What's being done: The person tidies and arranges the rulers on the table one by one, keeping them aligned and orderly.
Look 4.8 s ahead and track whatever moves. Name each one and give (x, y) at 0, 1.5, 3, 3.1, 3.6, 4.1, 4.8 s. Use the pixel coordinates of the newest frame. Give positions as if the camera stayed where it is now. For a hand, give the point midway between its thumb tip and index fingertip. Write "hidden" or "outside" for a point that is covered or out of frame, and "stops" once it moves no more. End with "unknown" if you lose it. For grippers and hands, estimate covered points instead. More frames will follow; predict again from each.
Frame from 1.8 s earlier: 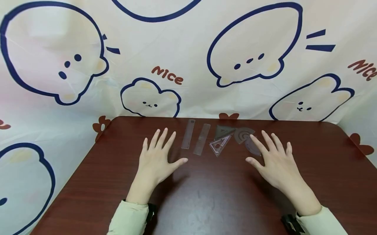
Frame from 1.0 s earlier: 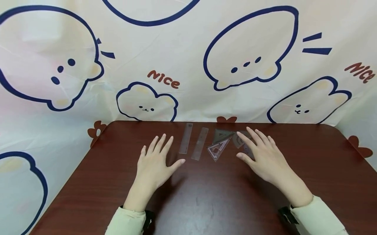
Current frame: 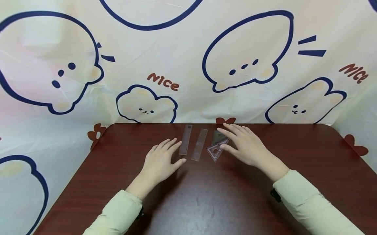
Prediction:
right hand: (215, 137) (194, 126) (185, 125) stops

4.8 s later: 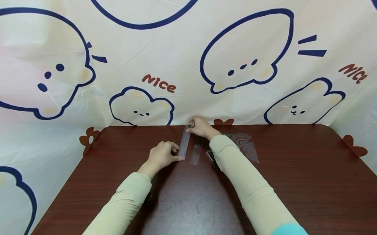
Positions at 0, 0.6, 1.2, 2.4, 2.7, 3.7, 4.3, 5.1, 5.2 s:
clear straight ruler with dark label: (185, 141) (188, 141) (188, 142) (179, 151) (177, 154) (164, 169) (153, 177) (141, 186) (139, 187)
left hand: (178, 154) (181, 155) (180, 157) (172, 166) (171, 170) (156, 184) (143, 196) (131, 206) (130, 208)
right hand: (184, 127) (185, 125) (186, 125) (176, 132) (175, 135) (164, 149) (157, 157) (145, 165) (143, 166)

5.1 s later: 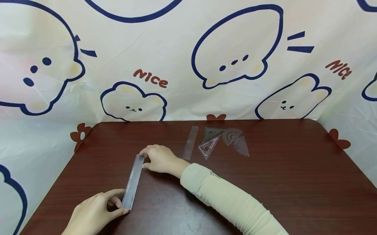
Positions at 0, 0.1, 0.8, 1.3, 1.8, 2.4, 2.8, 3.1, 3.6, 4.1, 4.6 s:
clear straight ruler with dark label: (134, 181) (132, 183) (121, 189) (120, 191) (120, 192) (122, 192) (114, 188) stops
left hand: (124, 202) (122, 203) (111, 207) (110, 210) (110, 210) (111, 208) (115, 203) (124, 197) (134, 191) (140, 186) (145, 181)
right hand: (137, 161) (136, 162) (126, 166) (123, 168) (124, 169) (124, 168) (124, 164) (129, 160) (141, 157) (157, 147) (171, 138)

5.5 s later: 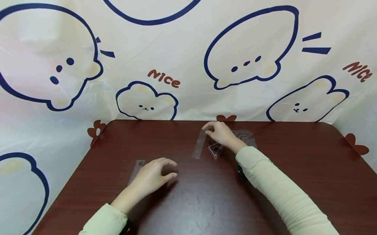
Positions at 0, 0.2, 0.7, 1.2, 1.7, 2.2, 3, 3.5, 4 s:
left hand: (173, 170) (179, 169) (187, 160) (188, 157) (192, 154) stops

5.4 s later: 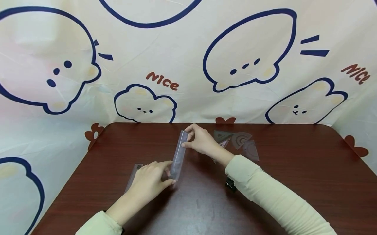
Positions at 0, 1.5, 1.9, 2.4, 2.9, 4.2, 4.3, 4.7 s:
clear straight ruler: (178, 159) (163, 177) (158, 181) (153, 185) (149, 189) stops
left hand: (171, 173) (153, 196) (148, 199) (141, 204) (139, 206) (139, 209) (139, 209) (143, 210)
right hand: (179, 138) (163, 157) (159, 161) (154, 165) (151, 168) (148, 172) stops

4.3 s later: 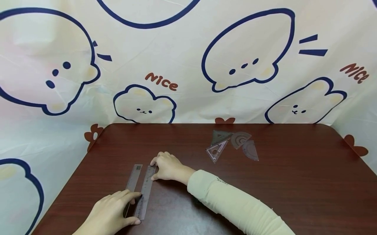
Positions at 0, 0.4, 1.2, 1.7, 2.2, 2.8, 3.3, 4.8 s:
clear straight ruler: (145, 191) (147, 191) (150, 174) stops
left hand: (138, 210) (143, 211) (154, 196) (163, 191) (168, 187) (180, 180) (186, 175) (204, 158)
right hand: (147, 173) (148, 172) (161, 167) (176, 161) (192, 158) (207, 154) (214, 150) (224, 139)

